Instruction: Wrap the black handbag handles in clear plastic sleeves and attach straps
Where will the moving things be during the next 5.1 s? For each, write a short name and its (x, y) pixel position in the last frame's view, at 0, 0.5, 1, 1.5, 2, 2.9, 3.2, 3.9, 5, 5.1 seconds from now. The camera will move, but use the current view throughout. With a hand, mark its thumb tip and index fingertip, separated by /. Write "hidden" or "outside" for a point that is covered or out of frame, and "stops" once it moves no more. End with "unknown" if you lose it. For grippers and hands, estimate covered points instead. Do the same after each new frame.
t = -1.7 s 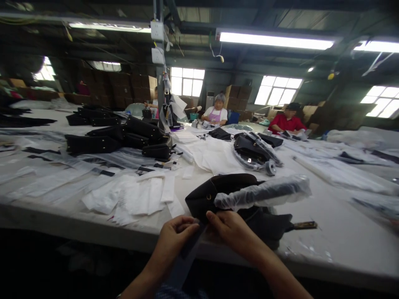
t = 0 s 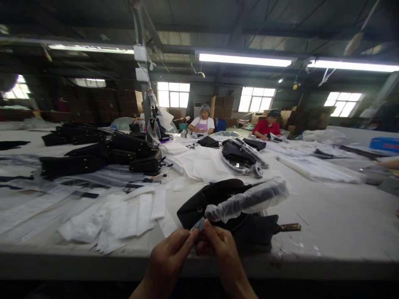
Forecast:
black handbag: (219, 209) (219, 210) (219, 212) (198, 211) (195, 207) (196, 207) (196, 209) (192, 204) stops
clear plastic sleeve: (198, 228) (185, 258) (196, 228) (193, 228) (186, 225) (187, 228) (187, 229) (187, 231) (189, 233) (190, 234)
left hand: (188, 244)/(201, 232) (185, 234)/(188, 238) (193, 228)/(188, 235) (193, 235)/(192, 237) (187, 232)/(185, 234) (188, 234)/(186, 237) (189, 234)/(187, 237) (189, 236)/(187, 241) (189, 237)/(191, 254) (189, 237)/(191, 254)
right hand: (203, 222)/(195, 240) (200, 221)/(199, 241) (233, 222)/(227, 227) (214, 197)/(211, 187) (264, 210)/(262, 218) (270, 242)/(266, 241) (245, 254)/(243, 257) (191, 231)/(192, 242) stops

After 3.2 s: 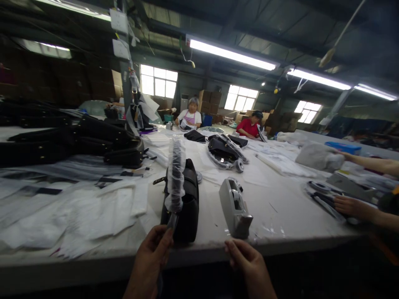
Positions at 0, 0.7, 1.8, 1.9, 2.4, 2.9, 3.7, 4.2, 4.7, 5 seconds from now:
black handbag: (181, 203) (179, 198) (178, 200) (178, 200) (178, 201) (179, 201) (177, 202) (168, 201) (171, 178) (171, 162)
clear plastic sleeve: (171, 224) (172, 227) (174, 229) (175, 229) (174, 230) (174, 234) (172, 229) (183, 211) (197, 187) hidden
left hand: (174, 229)/(171, 232) (174, 231)/(172, 236) (174, 232)/(175, 249) stops
right hand: (228, 243)/(225, 245) (176, 227)/(177, 237) (175, 226)/(176, 238) (175, 226)/(176, 239) (171, 228)/(173, 240) (176, 217)/(165, 230) (184, 225)/(178, 241) (186, 150)/(176, 159) (187, 97)/(186, 111) (177, 85)/(186, 113)

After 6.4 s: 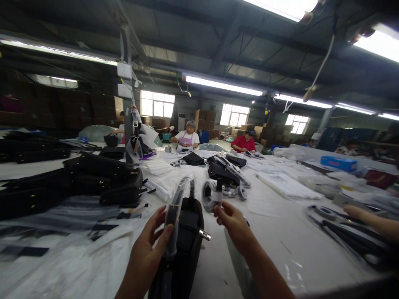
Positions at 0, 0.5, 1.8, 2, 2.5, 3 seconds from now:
black handbag: (181, 249) (181, 258) (180, 241) (181, 240) (184, 242) (188, 244)
coiled strap wrapped in plastic: (211, 196) (196, 221) (161, 210) hidden hidden hidden
left hand: (171, 224)/(165, 209) (161, 204)/(162, 195) (162, 200)/(162, 196) (177, 197)/(178, 192) (180, 195)/(184, 193) (184, 197)/(187, 192)
right hand: (214, 205)/(209, 202) (194, 230)/(193, 233) (169, 227)/(176, 203) (173, 223)/(182, 199) (178, 222)/(188, 195) (178, 227)/(191, 195)

